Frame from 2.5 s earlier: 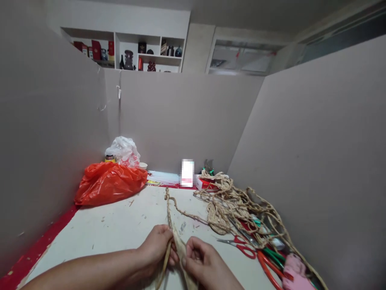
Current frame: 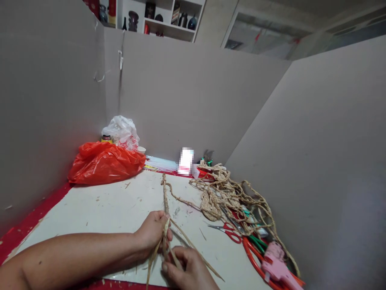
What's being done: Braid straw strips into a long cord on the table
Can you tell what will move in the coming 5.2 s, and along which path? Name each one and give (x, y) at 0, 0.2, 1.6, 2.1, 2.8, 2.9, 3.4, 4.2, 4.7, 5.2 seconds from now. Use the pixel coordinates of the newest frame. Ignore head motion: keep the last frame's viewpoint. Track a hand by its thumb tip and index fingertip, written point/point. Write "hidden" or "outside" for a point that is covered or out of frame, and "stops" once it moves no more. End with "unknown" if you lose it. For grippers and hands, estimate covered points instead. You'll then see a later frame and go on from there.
straw strip: hidden hidden hidden (177, 250) (176, 252) (182, 252) (184, 232) hidden hidden hidden
left hand: (172, 213)/(169, 224) (173, 214)/(170, 225) (179, 221)/(177, 227) (180, 222)/(176, 227) (178, 223)/(177, 227) (178, 222)/(177, 227) (179, 223)/(175, 228) (178, 224)/(177, 231) (177, 226)/(176, 230) (174, 226)/(175, 229)
right hand: (158, 272)/(166, 273) (184, 253)/(192, 263) (190, 222)/(186, 228) (183, 220)/(181, 229) (190, 215)/(191, 218) (196, 210)/(198, 214) (177, 221)/(180, 222) (179, 224)/(180, 223) (180, 227)/(179, 223) (177, 223)/(177, 223)

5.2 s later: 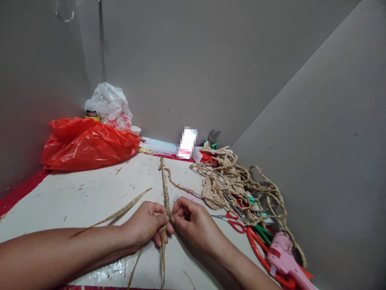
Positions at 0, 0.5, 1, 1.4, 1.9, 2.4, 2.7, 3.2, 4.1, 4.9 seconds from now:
left hand: (170, 220)/(172, 223) (171, 219)/(173, 224) (169, 220)/(172, 224) (167, 221)/(170, 226) (161, 218)/(158, 227) (154, 279)/outside (151, 198)/(147, 202) (149, 195)/(148, 196) (165, 213)/(165, 226) (166, 216)/(160, 222)
right hand: (174, 216)/(174, 217) (176, 221)/(171, 211) (172, 217)/(171, 229) (170, 220)/(177, 235) (167, 216)/(165, 228) (163, 216)/(162, 226) (169, 217)/(171, 225) (168, 218)/(170, 226) (167, 215)/(170, 229) (171, 219)/(174, 225)

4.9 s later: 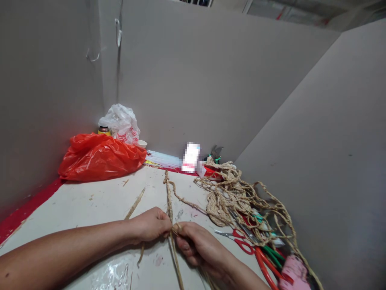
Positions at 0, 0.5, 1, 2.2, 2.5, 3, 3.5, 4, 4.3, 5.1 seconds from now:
left hand: (171, 229)/(166, 235) (170, 229)/(168, 236) (171, 227)/(169, 235) (175, 225)/(169, 231) (175, 225)/(170, 231) (175, 227)/(168, 236) (171, 230)/(169, 241) (170, 230)/(165, 239) (170, 236)/(170, 245) (172, 236)/(167, 250)
right hand: (177, 232)/(180, 239) (207, 209)/(198, 203) (185, 236)/(192, 242) (171, 233)/(169, 232) (172, 232)/(171, 236) (176, 228)/(181, 233) (176, 228)/(178, 237) (173, 232)/(177, 243) stops

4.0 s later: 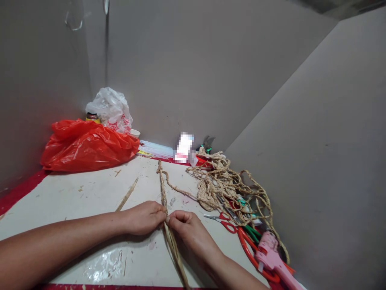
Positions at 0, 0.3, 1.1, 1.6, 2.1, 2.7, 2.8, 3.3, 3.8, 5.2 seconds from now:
left hand: (163, 218)/(158, 226) (163, 223)/(163, 231) (165, 223)/(161, 236) (166, 222)/(166, 233) (160, 223)/(163, 230) (162, 227)/(162, 229) (160, 223)/(160, 229) (162, 234)/(167, 231) (160, 220)/(162, 218) (170, 215)/(167, 218)
right hand: (166, 219)/(170, 229) (168, 220)/(170, 227) (168, 218)/(171, 228) (163, 211)/(164, 226) (164, 213)/(167, 230) (163, 219)/(166, 229) (164, 219)/(165, 229) (162, 217)/(171, 234) (163, 218)/(168, 229) (168, 219)/(173, 233)

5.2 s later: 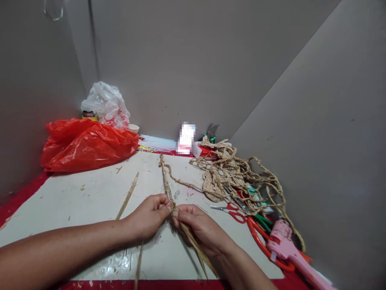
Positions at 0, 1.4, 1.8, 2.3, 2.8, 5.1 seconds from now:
braided straw cord: (168, 192) (167, 195) (168, 194) (167, 194) (167, 196) (159, 198)
straw strip: (122, 210) (122, 210) (122, 210) (122, 210) (122, 210) (99, 201)
left hand: (172, 209)/(170, 212) (171, 216)/(168, 224) (176, 217)/(171, 222) (176, 219)/(175, 229) (168, 227)/(172, 232) (170, 221)/(165, 222)
right hand: (171, 213)/(177, 227) (163, 232)/(165, 249) (181, 217)/(189, 235) (170, 212)/(179, 232) unknown

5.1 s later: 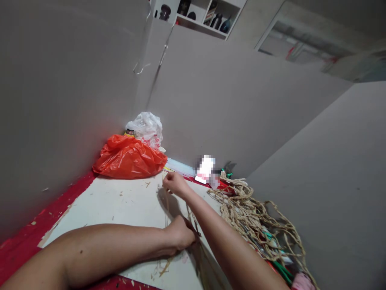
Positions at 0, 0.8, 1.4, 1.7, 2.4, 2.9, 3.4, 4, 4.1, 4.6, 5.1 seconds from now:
braided straw cord: (190, 217) (200, 218) (202, 218) (202, 219) (202, 218) (199, 216) (196, 218) (197, 216) (196, 216) (199, 216) (200, 215)
straw strip: (167, 205) (231, 285) (230, 278) (231, 277) outside hidden hidden hidden hidden hidden hidden
left hand: (201, 242)/(198, 241) (206, 235)/(201, 234) (210, 235)/(201, 233) (207, 235)/(201, 233) (209, 236)/(204, 235) (203, 236)/(201, 237) (198, 237)/(199, 243) (196, 244)/(200, 245) (199, 245)/(201, 245) (204, 240)/(203, 235) (204, 236)/(202, 230)
right hand: (164, 182)/(168, 184) (223, 255)/(226, 261) (217, 259)/(217, 261) (212, 251)/(214, 257) (211, 244)/(217, 253) (205, 242)/(205, 251) (198, 240)/(200, 253) (201, 237)/(210, 254) (203, 239)/(211, 257) (214, 238)/(209, 244) (203, 231)/(204, 248)

